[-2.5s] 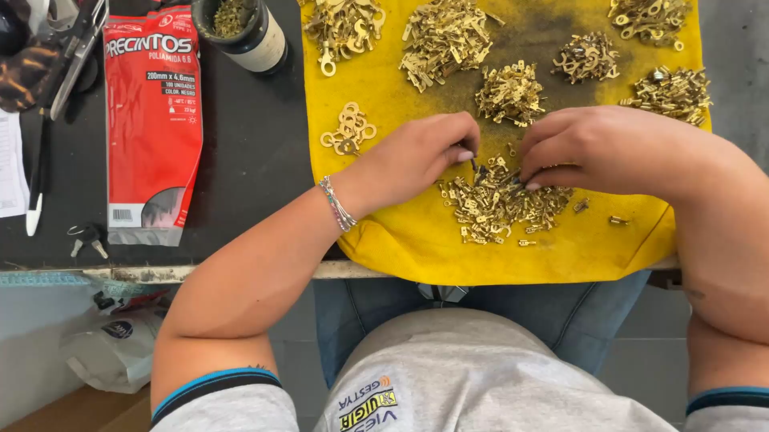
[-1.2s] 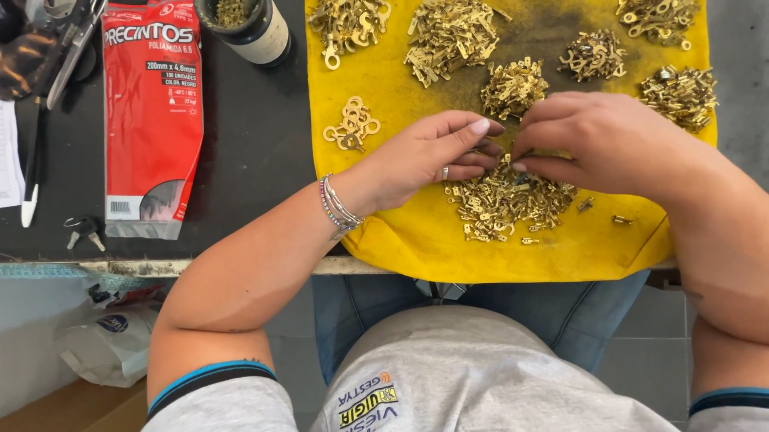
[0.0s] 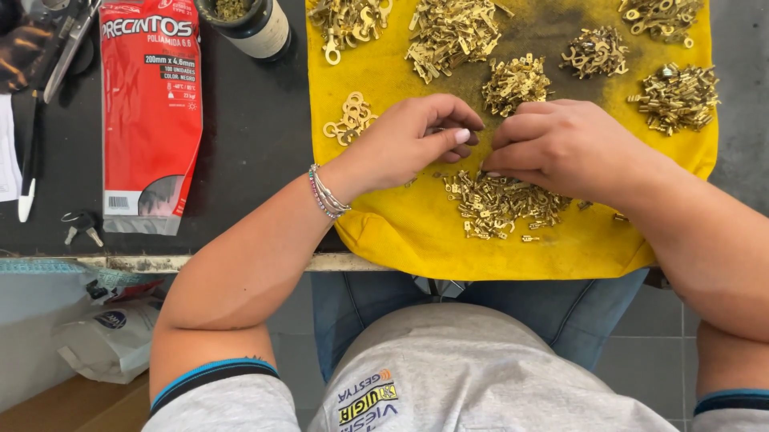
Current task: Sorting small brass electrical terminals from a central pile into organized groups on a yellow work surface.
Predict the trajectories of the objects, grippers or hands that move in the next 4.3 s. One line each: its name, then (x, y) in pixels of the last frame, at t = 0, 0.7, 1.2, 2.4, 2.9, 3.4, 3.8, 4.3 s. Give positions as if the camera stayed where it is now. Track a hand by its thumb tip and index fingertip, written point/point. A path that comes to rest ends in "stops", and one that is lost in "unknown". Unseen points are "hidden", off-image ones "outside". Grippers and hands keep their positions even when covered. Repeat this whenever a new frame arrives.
bunch of dark metal pins: (454, 132) (443, 135) (443, 137) hidden (447, 128) (451, 138) (455, 147) (454, 149)
left hand: (467, 135)/(482, 128) (475, 152)/(474, 146) (474, 155)/(474, 146) (462, 132)/(474, 142) (460, 138)/(478, 126) (461, 128)/(480, 123) stops
right hand: (495, 172)/(488, 168) (530, 105)/(534, 96) (517, 126)/(510, 103) (529, 143)/(513, 114) (536, 137)/(537, 125) (547, 143)/(540, 127) (539, 151)/(537, 135) (538, 149)/(525, 116)

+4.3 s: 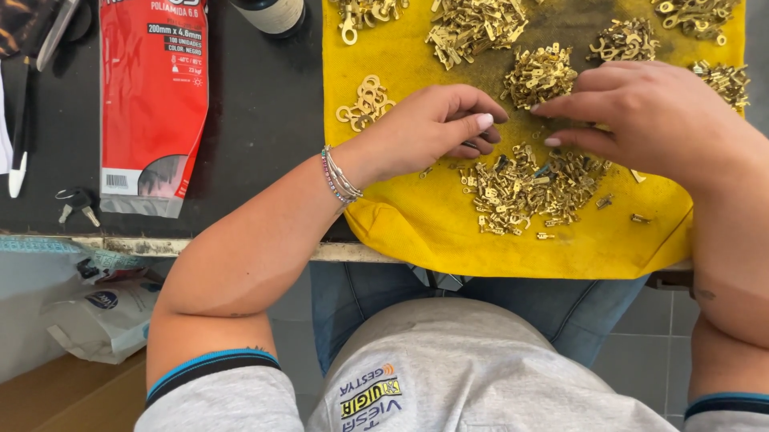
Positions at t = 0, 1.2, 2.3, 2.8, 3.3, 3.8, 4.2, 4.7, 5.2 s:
bunch of dark metal pins: (473, 142) (478, 137) (481, 136) (480, 132) (490, 144) (475, 135) hidden hidden hidden
left hand: (488, 120)/(506, 119) (479, 124)/(503, 119) (491, 118)/(507, 119) (496, 107)/(507, 121) (507, 124)/(500, 149) (504, 149)/(517, 143) (500, 125)/(510, 127) (491, 120)/(501, 119) (273, 59)/(284, 57)
right hand: (557, 145)/(546, 110) (557, 155)/(536, 137) (557, 148)/(548, 137) (513, 168)/(506, 160) (514, 160)/(512, 148) (524, 139)/(530, 130) (557, 186)/(541, 164) (562, 179)/(545, 150) (567, 176)/(550, 146)

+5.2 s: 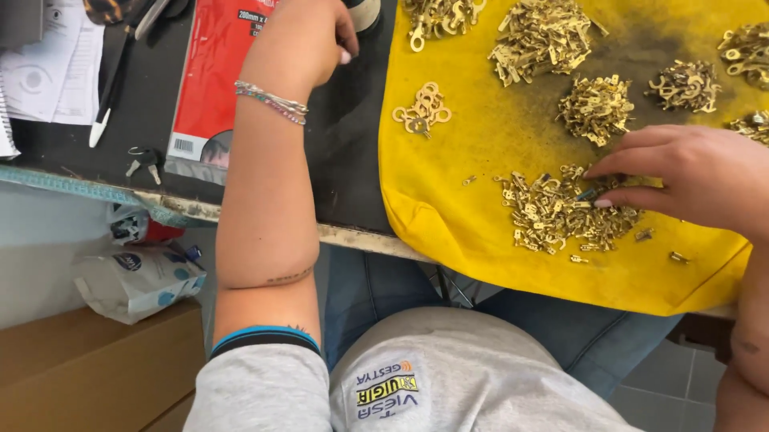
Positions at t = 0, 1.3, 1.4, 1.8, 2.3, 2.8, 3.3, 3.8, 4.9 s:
left hand: (343, 55)/(353, 56) (388, 73)/(360, 71) (484, 112)/(471, 87) (528, 234)/(532, 200) (572, 199)/(553, 207) (557, 146)/(548, 140) (530, 52)/(536, 31) (526, 210)/(550, 175) (517, 195)/(539, 178)
right hand: (606, 206)/(592, 174) (612, 203)/(603, 181) (605, 212)/(594, 190) (589, 222)/(579, 194) (596, 220)/(590, 200) (611, 206)/(613, 195) (680, 117)/(690, 103) (692, 88)/(705, 67) (576, 195)/(576, 181)

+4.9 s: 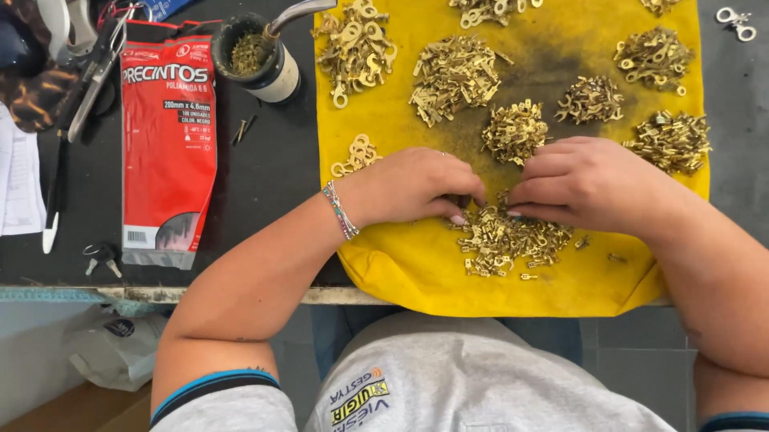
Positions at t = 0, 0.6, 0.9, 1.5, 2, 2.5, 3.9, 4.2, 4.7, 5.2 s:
small brass fork terminal: hidden hidden hidden (494, 199) (565, 123) (607, 91) hidden hidden hidden hidden
left hand: (464, 222)/(480, 203) (449, 220)/(466, 210) (464, 214)/(465, 213) (490, 194)/(496, 190) (475, 203)/(483, 182) (447, 227)/(467, 195) (452, 209)/(448, 204) (440, 207)/(450, 204) (459, 197)/(469, 194) (491, 189)/(502, 179)
right hand: (513, 216)/(512, 202) (513, 221)/(510, 206) (505, 228)/(504, 208) (506, 209)/(502, 198) (573, 143)/(574, 125) (611, 95)/(628, 80) (534, 178)/(529, 164) (536, 181)/(530, 163) (523, 197)/(514, 181) (497, 208)/(505, 192)

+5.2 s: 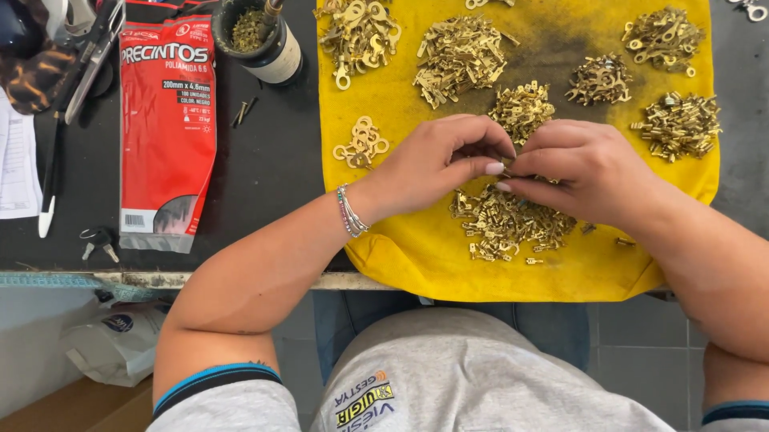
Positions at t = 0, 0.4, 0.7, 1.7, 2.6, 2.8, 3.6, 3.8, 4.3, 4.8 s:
long thin brass terminal: hidden hidden hidden hidden (507, 177) (518, 173) (595, 177) stops
small brass terminal: (505, 173) (539, 115) (537, 105) hidden hidden hidden hidden hidden hidden hidden
left hand: (499, 167)/(511, 157) (470, 171)/(479, 164) (419, 199)/(441, 188) (463, 204)/(458, 200) (465, 191)/(480, 173) (461, 221)/(472, 194) (456, 225)/(465, 206) (464, 216)/(464, 205) (453, 204)/(465, 201) (450, 196)/(450, 193)
right hand: (504, 190)/(512, 173) (541, 118)/(553, 116) (541, 110)/(552, 104) (543, 113)/(554, 103) (513, 184)/(516, 169) (524, 185)/(524, 167) (609, 177)/(587, 151) (600, 162)/(580, 144) (586, 164)/(570, 147) (585, 168)/(569, 148)

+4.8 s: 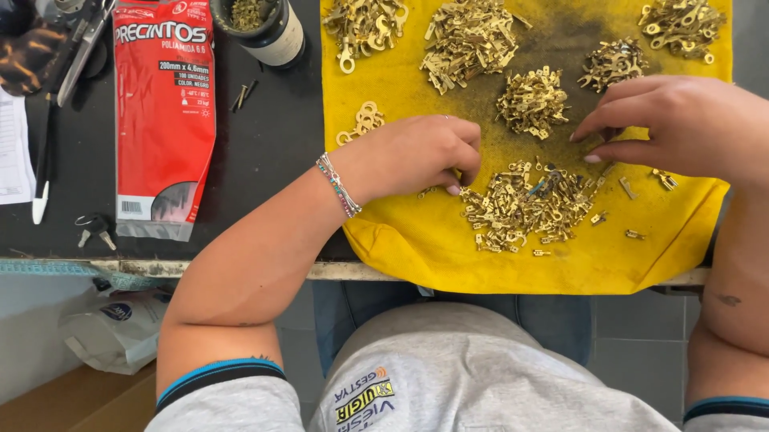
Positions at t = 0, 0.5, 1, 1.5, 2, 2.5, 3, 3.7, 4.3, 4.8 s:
left hand: (456, 187)/(457, 184) (474, 162)/(470, 169) (509, 145)/(512, 143) (461, 191)/(459, 188) (465, 181)/(462, 171) (486, 156)/(481, 151) (481, 206)/(467, 184) (473, 171)/(473, 169) (475, 185)/(461, 173) (477, 173)/(479, 176)
right hand: (595, 160)/(579, 139) (581, 157)/(572, 135) (528, 160)/(529, 150) (553, 98)/(563, 90) (555, 100)/(563, 87) (517, 173)/(520, 143) (557, 94)/(564, 89) (551, 99)/(558, 90) (551, 98)/(557, 92) (562, 90)/(571, 79)

